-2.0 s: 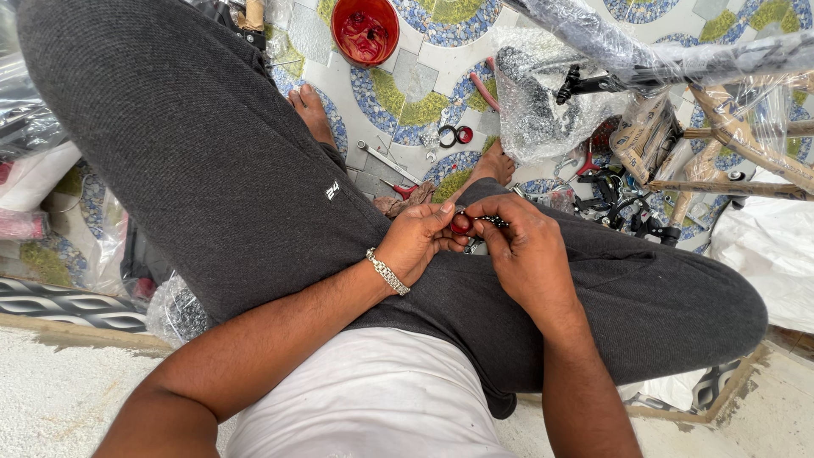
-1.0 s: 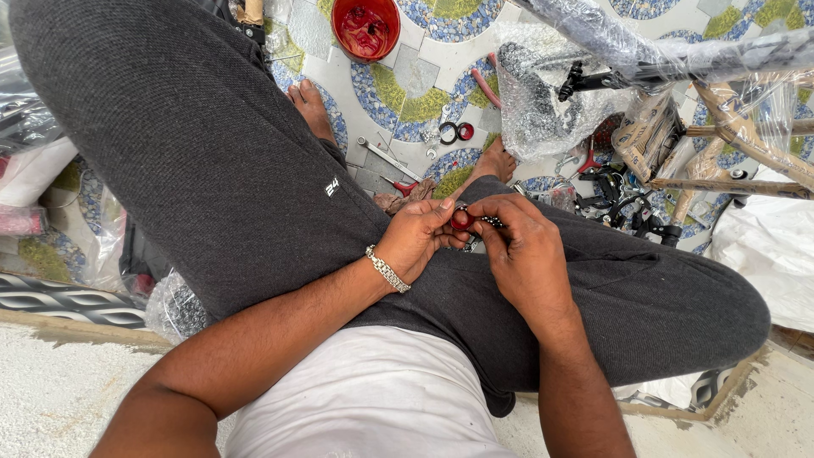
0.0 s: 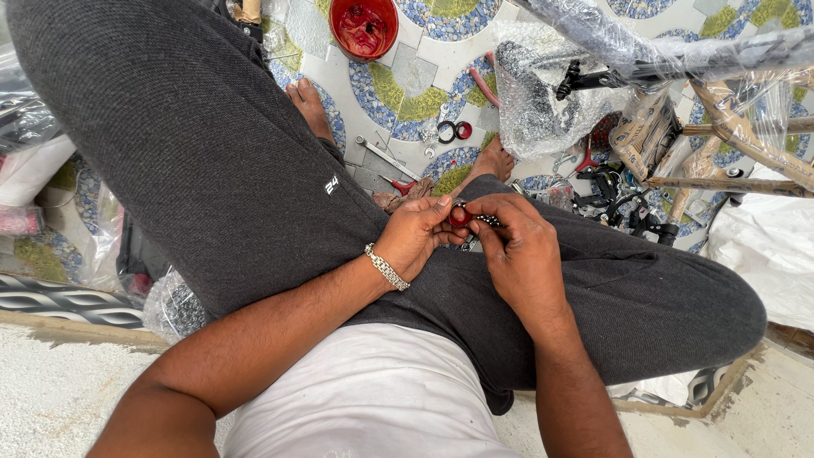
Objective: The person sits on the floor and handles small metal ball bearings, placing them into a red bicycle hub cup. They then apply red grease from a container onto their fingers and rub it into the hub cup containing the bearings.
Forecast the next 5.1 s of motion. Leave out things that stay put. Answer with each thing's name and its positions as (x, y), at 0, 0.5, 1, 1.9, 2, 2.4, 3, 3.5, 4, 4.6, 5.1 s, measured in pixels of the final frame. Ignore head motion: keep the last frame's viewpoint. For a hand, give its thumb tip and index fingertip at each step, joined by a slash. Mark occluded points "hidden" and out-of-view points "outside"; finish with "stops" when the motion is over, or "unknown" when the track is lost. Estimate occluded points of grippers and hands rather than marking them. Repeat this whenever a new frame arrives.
bunch of small metal ball bearings: (488, 220) (498, 219) (504, 213) stops
right hand: (473, 221)/(472, 206) (480, 217)/(478, 208) (484, 218)/(486, 203) (486, 215)/(482, 203) (483, 215)/(482, 203) (484, 217)/(482, 204) (486, 222)/(482, 204) (481, 218)/(483, 204) stops

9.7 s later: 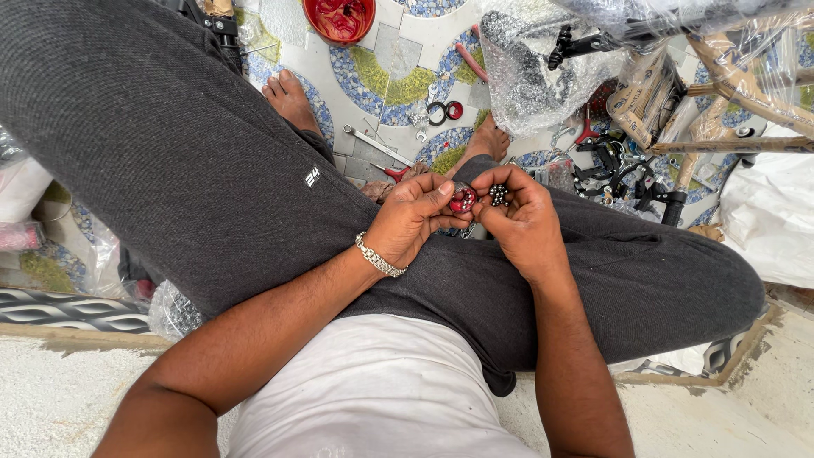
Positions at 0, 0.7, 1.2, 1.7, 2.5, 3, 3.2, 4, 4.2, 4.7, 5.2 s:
bunch of small metal ball bearings: (499, 195) (499, 193) (499, 194) (502, 193) (509, 188) (514, 184) (516, 182) hidden hidden hidden hidden
right hand: (479, 206)/(478, 185) (475, 204)/(478, 188) (468, 209)/(477, 189) (476, 204)/(485, 186) (510, 188)/(497, 185) (515, 185)/(499, 176) (517, 183)/(503, 172) (487, 201)/(470, 193) (478, 203)/(462, 194) (479, 202)/(463, 192) (472, 204)/(456, 196)

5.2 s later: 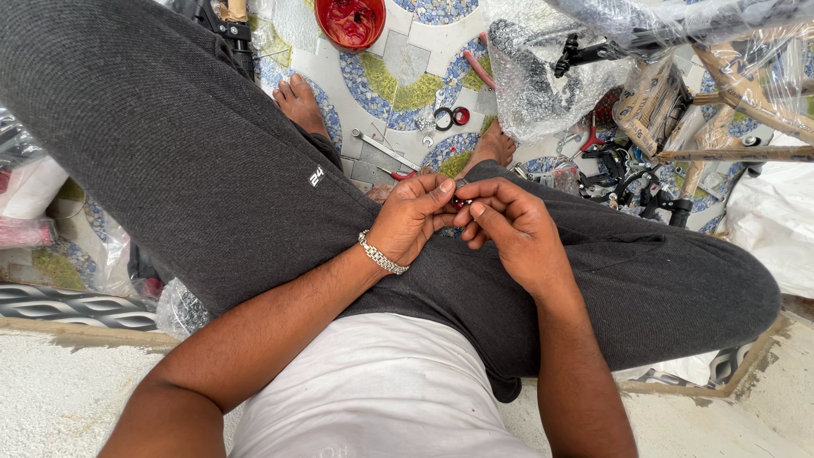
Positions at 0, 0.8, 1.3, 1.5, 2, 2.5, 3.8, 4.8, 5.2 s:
red bicycle hub cup: (460, 197) (468, 193) (466, 195) (467, 190) hidden hidden hidden (395, 98) (395, 98)
red bicycle hub cup: (460, 116) (460, 116) (460, 116) (460, 116) (460, 116) (460, 116) (446, 93) (434, 133) (434, 124)
bunch of small metal ball bearings: hidden (507, 198) (507, 197) (526, 187) (606, 173) (602, 148) (604, 145) (575, 156) hidden
left hand: (448, 179)/(459, 193) (450, 181)/(458, 191) (449, 179)/(459, 187) (453, 176)/(464, 184) (444, 103)/(423, 74) (417, 110)/(425, 96) (444, 95)/(459, 79) (436, 135)/(449, 112) (433, 115)/(480, 93)
right hand: (476, 204)/(461, 196) (466, 200)/(488, 189) (477, 197)/(490, 185) (503, 185)/(514, 175) (621, 151)/(621, 145) (616, 130)/(612, 123) (620, 125)/(615, 118) (588, 128)/(559, 126) (509, 134)/(494, 115)

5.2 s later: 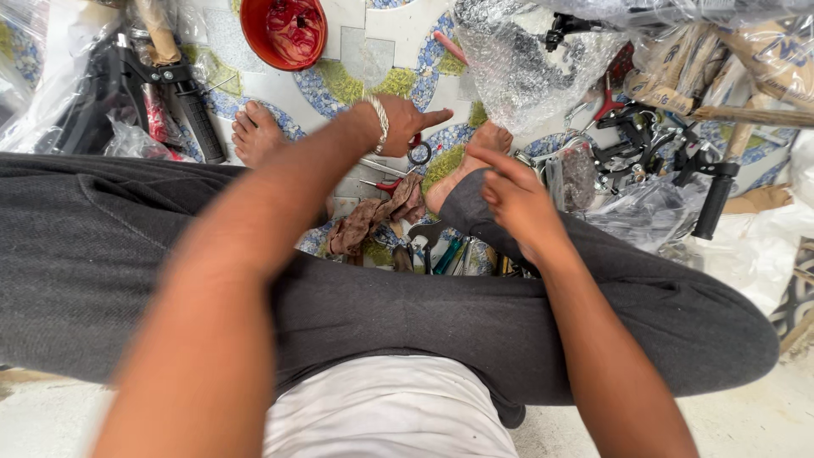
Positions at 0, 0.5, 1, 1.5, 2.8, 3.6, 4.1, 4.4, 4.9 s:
red bicycle hub cup: (415, 140) hidden hidden hidden (412, 152) hidden hidden hidden (452, 219)
left hand: (407, 145)/(458, 109) (374, 188)/(451, 114) (333, 188)/(419, 116) (322, 196)/(408, 120) (370, 190)/(473, 47) (357, 220)/(487, 108) (381, 201)/(498, 143) (378, 194)/(496, 127) (407, 286)/(526, 213)
right hand: (487, 175)/(470, 150) (461, 184)/(471, 184) (457, 189)/(452, 169) (467, 141)/(458, 111) (481, 196)/(453, 160) (441, 226)/(403, 187) (441, 217)/(408, 192) (457, 218)/(437, 193) (481, 259)/(458, 241)

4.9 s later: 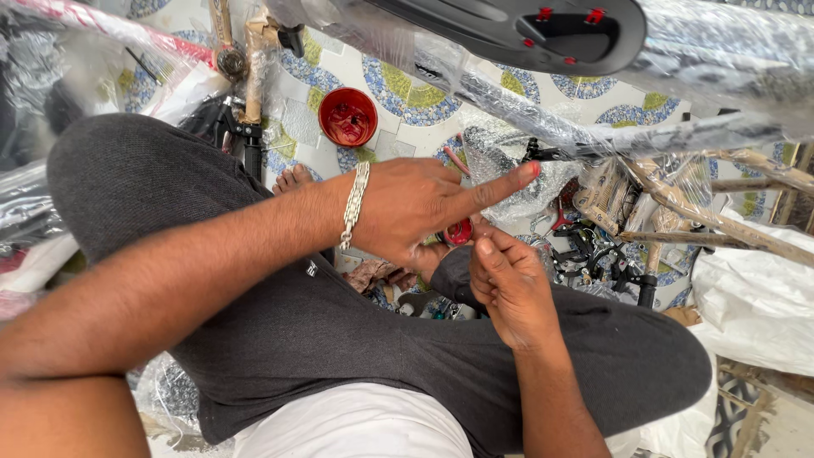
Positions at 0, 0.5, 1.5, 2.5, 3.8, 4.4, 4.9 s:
red bicycle hub cup: (458, 230) (491, 238) (458, 245) (436, 231) (421, 218) (415, 231) (421, 257)
left hand: (432, 255)/(526, 164) (481, 268)/(497, 172) (445, 253)/(452, 239) (423, 232)/(431, 224) (415, 219)/(420, 216) (392, 226)/(413, 228) (404, 249)/(422, 257)
right hand: (484, 241)/(466, 235) (512, 250)/(495, 239) (477, 257)/(466, 241) (475, 275)/(459, 243) (450, 274)/(445, 244) (447, 270)/(436, 270) (470, 278)/(463, 269)

